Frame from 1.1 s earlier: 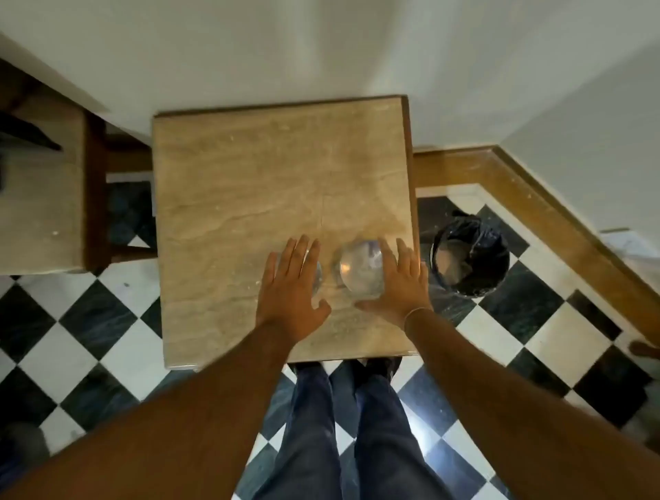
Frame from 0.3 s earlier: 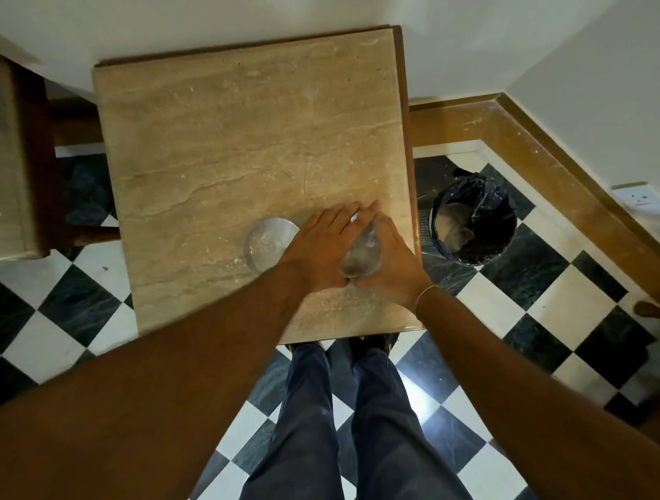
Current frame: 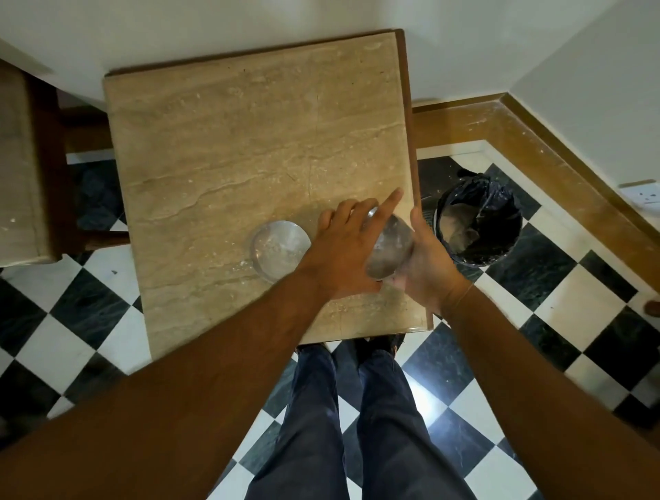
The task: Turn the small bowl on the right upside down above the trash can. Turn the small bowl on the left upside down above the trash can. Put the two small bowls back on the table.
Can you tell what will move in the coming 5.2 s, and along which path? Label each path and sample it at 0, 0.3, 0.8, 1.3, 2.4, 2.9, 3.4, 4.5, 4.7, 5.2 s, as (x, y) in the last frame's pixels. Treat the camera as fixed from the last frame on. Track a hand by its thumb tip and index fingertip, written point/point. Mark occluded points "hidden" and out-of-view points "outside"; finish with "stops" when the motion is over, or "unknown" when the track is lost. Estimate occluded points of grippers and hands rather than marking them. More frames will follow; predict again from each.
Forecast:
small shiny steel bowl: (383, 245) (418, 247) (511, 216) (511, 209) (379, 232) (374, 233) stops
small steel bowl with crumbs: (280, 250) (280, 250) (280, 250) (280, 250) (284, 250) (279, 256) (342, 271) (520, 190) (531, 168) (522, 200)
left hand: (382, 285)/(390, 192) (416, 296)/(412, 190) (304, 238)/(267, 196) (296, 241)/(256, 203) (317, 275)/(255, 216) (306, 285)/(266, 224) (365, 309)/(334, 227) (274, 261)/(237, 229) (273, 261)/(237, 231) (314, 263)/(269, 220)
right hand: (394, 210)/(365, 216) (441, 213)/(390, 222) (483, 208)/(528, 188) (480, 203)/(526, 185) (405, 215)/(394, 215) (400, 215)/(395, 221) (364, 231)/(326, 245) (487, 197)/(546, 164) (487, 173)/(552, 140) (555, 181)/(523, 176)

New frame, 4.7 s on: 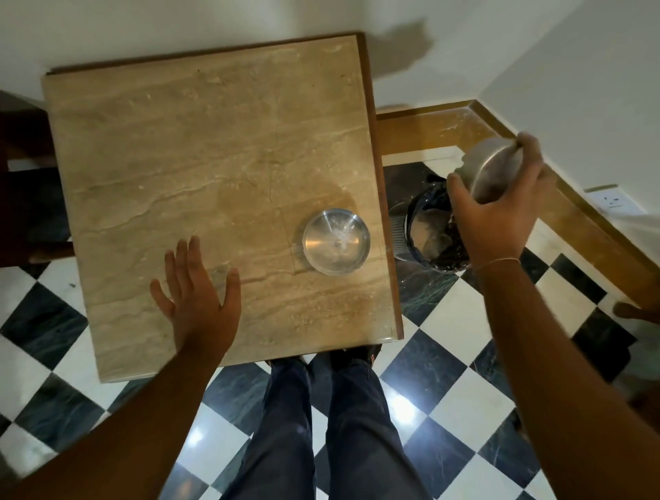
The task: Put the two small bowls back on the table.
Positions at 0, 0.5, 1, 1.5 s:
small steel bowl with crumbs: (492, 172) (483, 205) (316, 241) (256, 257)
left hand: (229, 272)/(189, 240) (271, 274)/(222, 228) (349, 292)/(296, 182) (289, 284)/(233, 229)
right hand: (450, 177)/(512, 144) (515, 185)/(485, 180) (341, 203)/(304, 221) (403, 232)/(386, 237)

